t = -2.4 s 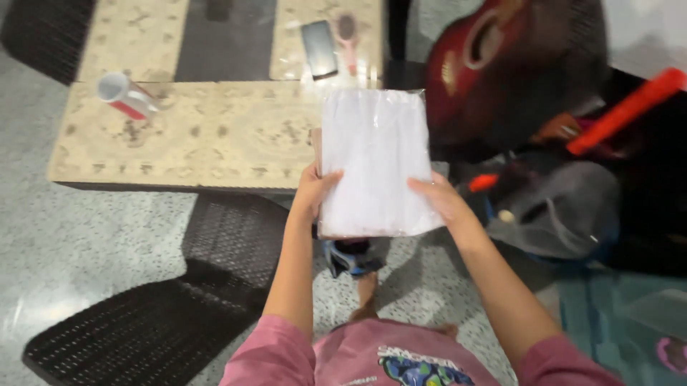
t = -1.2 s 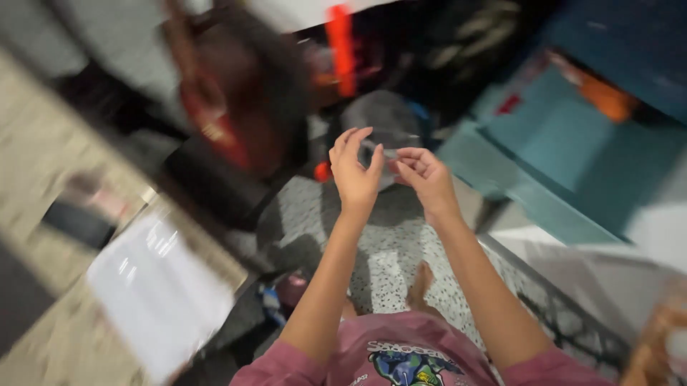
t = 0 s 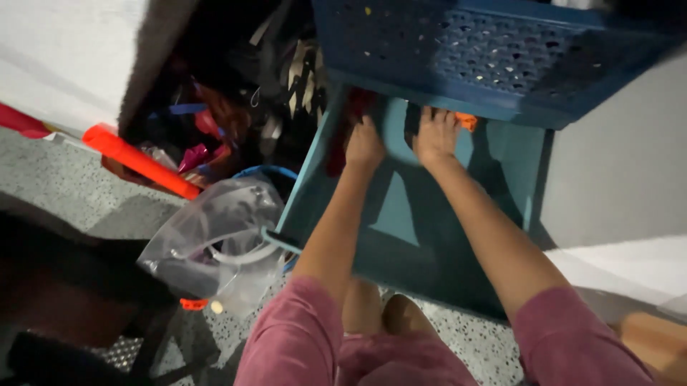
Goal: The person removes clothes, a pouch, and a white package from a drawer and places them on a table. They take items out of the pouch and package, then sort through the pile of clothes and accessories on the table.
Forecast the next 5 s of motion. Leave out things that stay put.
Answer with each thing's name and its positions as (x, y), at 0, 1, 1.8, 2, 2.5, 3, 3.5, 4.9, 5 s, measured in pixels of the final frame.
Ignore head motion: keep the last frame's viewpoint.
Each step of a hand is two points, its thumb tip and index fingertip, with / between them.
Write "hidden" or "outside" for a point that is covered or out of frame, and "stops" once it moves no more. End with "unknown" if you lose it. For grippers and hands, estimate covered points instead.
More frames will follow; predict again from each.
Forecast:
red ribbon: (346, 129) (340, 198) outside outside outside outside outside outside outside
orange cloth: (464, 120) (440, 250) outside outside outside outside outside stops
cream and red floral cloth: hidden (386, 170) outside outside outside outside stops
left hand: (374, 136)/(364, 114) (351, 196)/(342, 190) (401, 349)/(396, 346) outside/(477, 385) outside outside outside outside outside
right hand: (410, 136)/(429, 101) (418, 203)/(418, 196) outside outside outside outside outside outside outside

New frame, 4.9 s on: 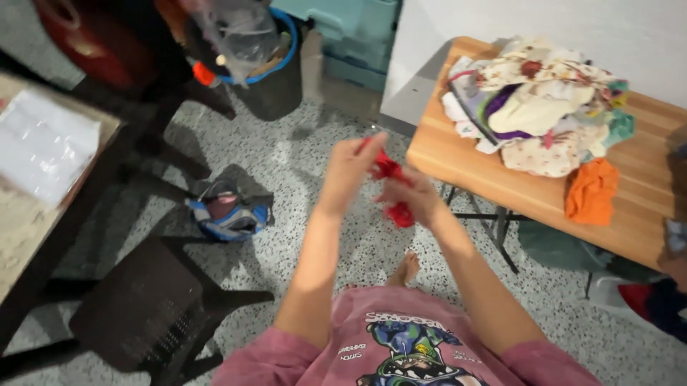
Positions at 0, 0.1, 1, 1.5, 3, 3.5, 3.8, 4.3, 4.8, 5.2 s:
red ribbon: (391, 184) (390, 173) (152, 200) (72, 205) outside hidden hidden hidden hidden hidden
orange cloth: (591, 192) (591, 192) (591, 192) (591, 192) (591, 192) (591, 192) (591, 192) (591, 192) (576, 231) (586, 209)
left hand: (385, 141)/(385, 162) (357, 139)/(366, 154) (219, 183)/(223, 181) (142, 199)/(130, 202) (105, 178)/(89, 167) (323, 140)/(317, 124) (463, 169)/(464, 151) (562, 205)/(572, 192) (556, 207)/(565, 193) (511, 193)/(515, 181)
right hand: (388, 183)/(385, 183) (417, 155)/(409, 159) (218, 174)/(216, 174) (157, 199)/(150, 204) (138, 175)/(138, 172) (344, 150)/(333, 146) (473, 177)/(463, 170) (553, 219)/(544, 210) (567, 247)/(562, 252) (572, 222)/(580, 219)

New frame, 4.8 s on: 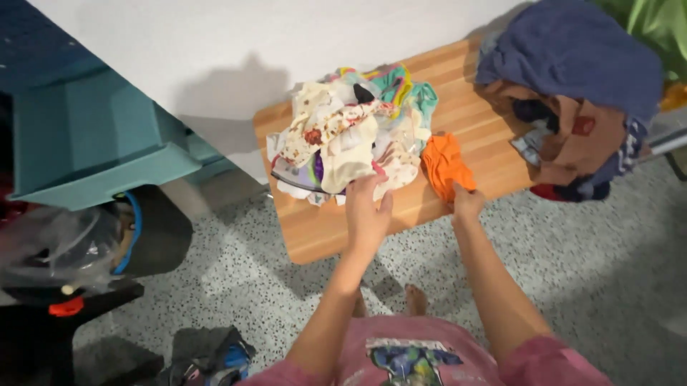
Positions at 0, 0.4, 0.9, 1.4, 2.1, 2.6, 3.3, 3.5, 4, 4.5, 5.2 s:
orange cloth: (447, 166) (423, 162) (369, 205) (369, 205) (369, 205) (386, 182) (389, 142) (419, 144) (364, 154) (359, 155) (349, 150)
SHEIN zip bag: (295, 175) (295, 175) (278, 191) (303, 173) (345, 156) (334, 166) (333, 156) (334, 156) (337, 161) (334, 159) (315, 148)
left hand: (389, 194)/(384, 179) (355, 205)/(348, 194) (300, 202)/(287, 200) (293, 172)/(290, 178) (395, 168)/(395, 143) (380, 183)/(388, 163) (416, 178)/(409, 156) (397, 154)/(401, 141) (397, 133)/(396, 136) (386, 113)/(388, 115) (415, 180)/(393, 142)
right hand: (456, 178)/(457, 184) (433, 167)/(438, 158) (328, 181)/(340, 148) (360, 160)/(358, 138) (414, 133)/(402, 137) (420, 194)/(436, 173) (465, 155)/(470, 141) (486, 157)/(493, 142) (398, 141)/(401, 145) (392, 139)/(392, 142) (420, 150)/(425, 135)

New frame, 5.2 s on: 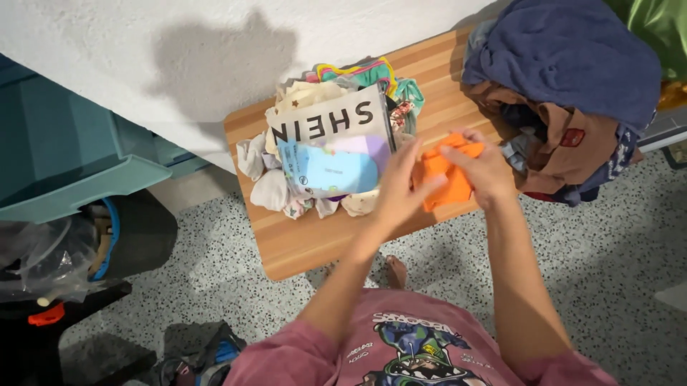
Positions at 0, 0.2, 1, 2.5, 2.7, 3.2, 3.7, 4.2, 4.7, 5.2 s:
orange cloth: (448, 172) (438, 175) (407, 208) (359, 203) (356, 205) (336, 207) (239, 220) (258, 210) (235, 172) (219, 255)
SHEIN zip bag: (335, 145) (335, 145) (335, 145) (324, 153) (323, 154) (316, 159) (306, 163) (324, 160) (305, 151) (283, 202)
left hand: (440, 180)/(418, 140) (464, 213)/(410, 148) (424, 161)/(426, 140) (379, 141)/(377, 140) (376, 142)/(375, 142) (342, 141)/(333, 136) (365, 149)/(361, 138) (376, 168)/(380, 144) (332, 161)/(327, 155) (235, 193)/(250, 181)
right hand: (446, 149)/(449, 132) (461, 141)/(457, 132) (432, 174)/(426, 173) (389, 198)/(390, 186) (397, 200)/(390, 180) (392, 194)/(376, 170) (379, 157)/(378, 138) (411, 153)/(395, 142) (328, 145)/(328, 136) (285, 273)/(279, 256)

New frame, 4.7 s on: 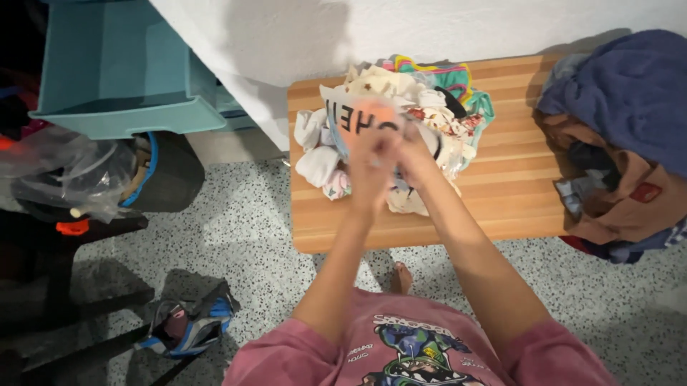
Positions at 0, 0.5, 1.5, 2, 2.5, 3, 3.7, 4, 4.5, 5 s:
orange cloth: (370, 121) (311, 203) (386, 203) (398, 207) (396, 203) (383, 204) (366, 195) (316, 189) (248, 223) (93, 309)
SHEIN zip bag: (370, 134) (334, 178) (370, 167) (380, 180) (380, 179) (364, 179) (340, 179) (292, 179) (223, 230) (107, 298)
left hand: (398, 148)/(394, 142) (286, 159)/(301, 151) (293, 158)/(325, 141) (339, 181)/(336, 163) (335, 182)/(331, 162) (387, 141)/(383, 131) (333, 135)/(333, 132) (246, 152)/(249, 154) (165, 223)/(173, 224) (149, 243)/(201, 225)
right hand: (387, 135)/(389, 126) (323, 245)/(318, 229) (427, 161)/(425, 144) (433, 161)/(434, 155) (445, 157)/(439, 153) (399, 145)/(403, 144) (363, 153)/(364, 149) (348, 172)/(350, 167) (280, 181)/(281, 176) (184, 267)/(178, 269)

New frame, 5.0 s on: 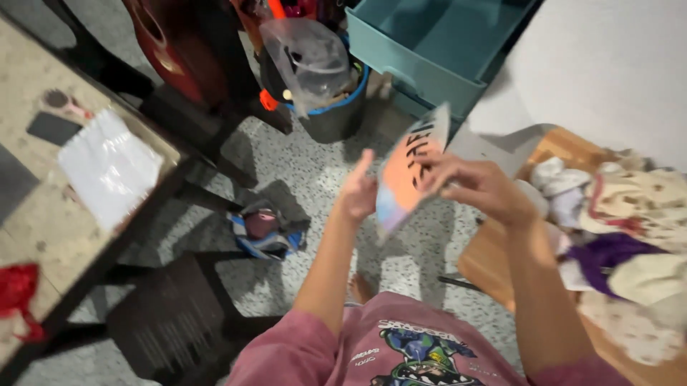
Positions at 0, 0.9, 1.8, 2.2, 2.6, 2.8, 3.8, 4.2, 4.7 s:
white package in clear plastic: (110, 168) (110, 168) (110, 168) (110, 168) (118, 169) (131, 168) (159, 160) (174, 151) (207, 122)
pink zip pouch with stationery: hidden hidden hidden hidden (58, 187) (58, 187) (36, 164) (192, 159) (222, 137)
orange cloth: (406, 172) (454, 49) (456, 48) (456, 48) hidden hidden hidden hidden hidden
SHEIN zip bag: (413, 172) (451, 43) (459, 41) (459, 41) hidden hidden hidden hidden hidden
left hand: (367, 151)/(406, 167) (427, 14)/outside (384, 32)/(378, 10) (244, 79)/(228, 65) (124, 210)/(110, 205) (129, 219)/(124, 207) (49, 171)/(40, 161) (172, 180)/(168, 180) (210, 151)/(206, 145)
right hand: (443, 192)/(437, 190) (459, 66)/(462, 65) (381, 62)/(391, 23) (267, 111)/(264, 92) (189, 161)/(200, 144) (185, 167)/(197, 149) (224, 156)/(222, 150) (229, 138)/(227, 144) (250, 134)/(246, 117)

